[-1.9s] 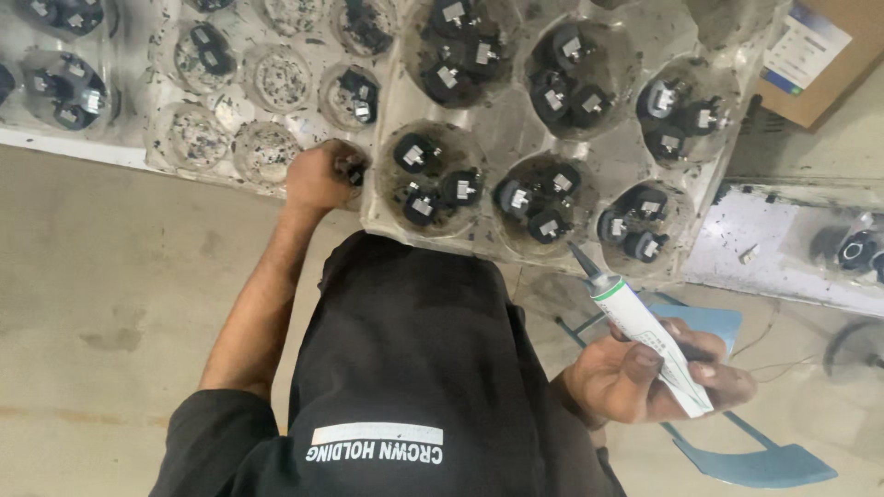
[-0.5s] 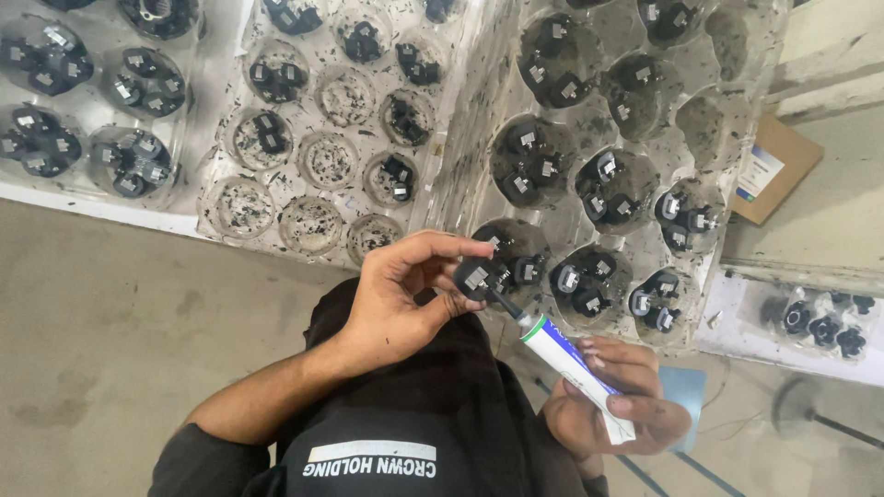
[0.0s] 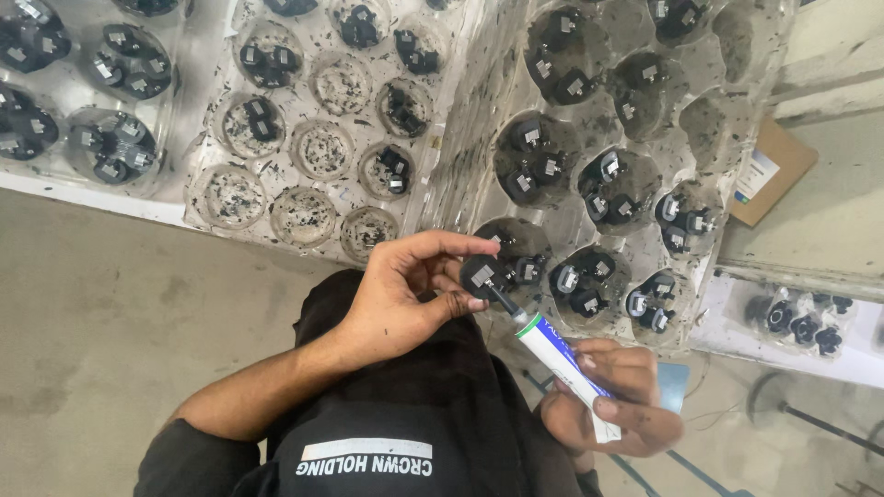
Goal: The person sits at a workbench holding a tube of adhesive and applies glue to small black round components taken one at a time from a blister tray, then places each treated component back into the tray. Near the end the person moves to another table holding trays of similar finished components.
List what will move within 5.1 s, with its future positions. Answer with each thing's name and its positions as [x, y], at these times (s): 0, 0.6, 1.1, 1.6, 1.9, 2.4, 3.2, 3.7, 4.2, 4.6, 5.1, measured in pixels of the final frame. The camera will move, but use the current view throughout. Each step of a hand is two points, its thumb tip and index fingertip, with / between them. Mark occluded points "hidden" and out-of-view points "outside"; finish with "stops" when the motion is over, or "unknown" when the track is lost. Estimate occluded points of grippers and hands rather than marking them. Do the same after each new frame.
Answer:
white adhesive tube: [561, 364] [560, 367] [571, 374] [561, 365] [559, 367] [612, 392] [588, 422] [575, 414] [615, 423] [643, 464] [549, 334]
small black round component: [481, 275] [482, 272] [493, 295] [488, 296] [487, 293] [518, 249] [638, 119] [726, 135] [726, 135] hidden hidden
left hand: [473, 296]/[492, 248] [473, 296]/[489, 244] [480, 317]/[498, 271] [469, 313]/[489, 272] [465, 308]/[487, 271] [484, 270]/[499, 216] [588, 128]/[603, 100] [593, 159]/[621, 124] [515, 326]/[537, 323] [563, 379]/[586, 359] [539, 335]/[533, 330]
right hand: [560, 377]/[618, 392] [563, 376]/[618, 395] [575, 402]/[630, 411] [573, 373]/[621, 400] [564, 373]/[617, 399] [623, 396]/[659, 429] [592, 428]/[623, 465] [579, 419]/[611, 451] [619, 433]/[649, 452] [647, 471]/[668, 483] [561, 358]/[563, 349]

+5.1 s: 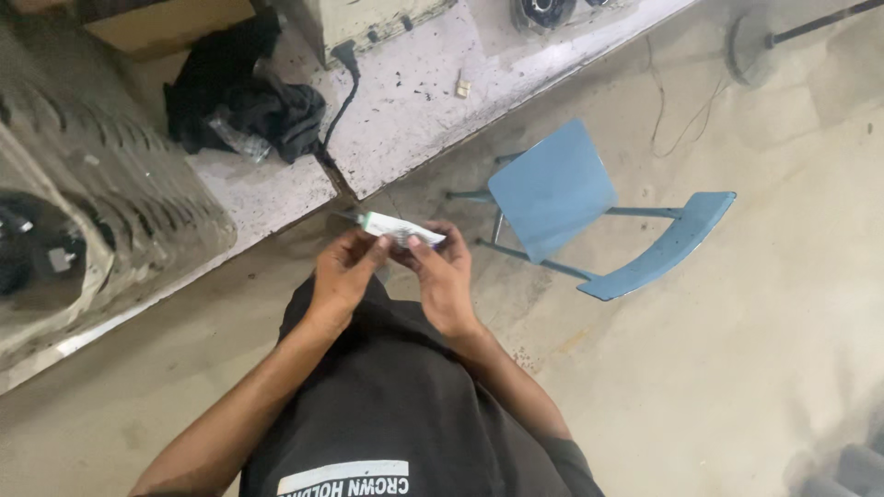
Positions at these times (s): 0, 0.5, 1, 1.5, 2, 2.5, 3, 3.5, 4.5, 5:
white adhesive tube: [396, 229] [363, 183] [319, 184] [344, 187] hidden hidden hidden hidden [219, 205] [219, 205]
small black round component: hidden hidden hidden hidden hidden hidden hidden hidden [458, 6] [231, 118]
left hand: [386, 239]/[387, 235] [360, 206]/[356, 211] [314, 218]/[314, 218] [337, 225]/[339, 228] [339, 274]/[331, 261] [276, 283]/[235, 289] [183, 347]/[183, 310] [268, 349]/[250, 353] [346, 395]/[337, 399] [286, 396]/[274, 399]
right hand: [419, 243]/[424, 228] [364, 220]/[370, 189] [333, 227]/[326, 199] [354, 229]/[336, 198] [401, 90]/[390, 55] outside outside outside [453, 23]/outside [315, 88]/[246, 50]

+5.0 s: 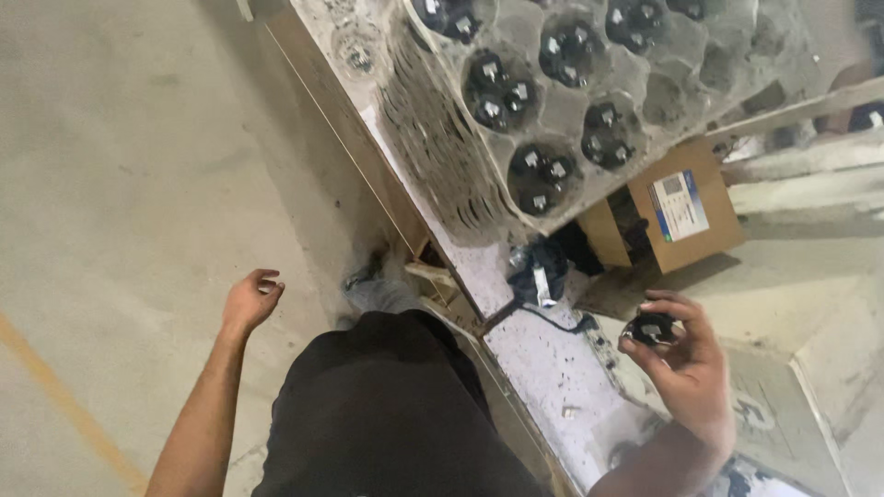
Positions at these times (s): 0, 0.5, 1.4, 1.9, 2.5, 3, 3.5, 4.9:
small black round component: [652, 329] [678, 179] [491, 73] [461, 24] [461, 24] hidden hidden hidden
left hand: [287, 277]/[279, 262] [242, 292]/[226, 284] [236, 226]/[231, 222] [238, 213]/[234, 209] [314, 184]/[314, 172] [377, 265]/[380, 251] [386, 282]/[389, 269] [367, 334]/[356, 318]
right hand: [628, 348]/[649, 311] [651, 243]/[674, 186] [488, 118]/[489, 93] [507, 86]/[507, 53] [610, 450]/[664, 417] outside outside [597, 372]/[619, 364]

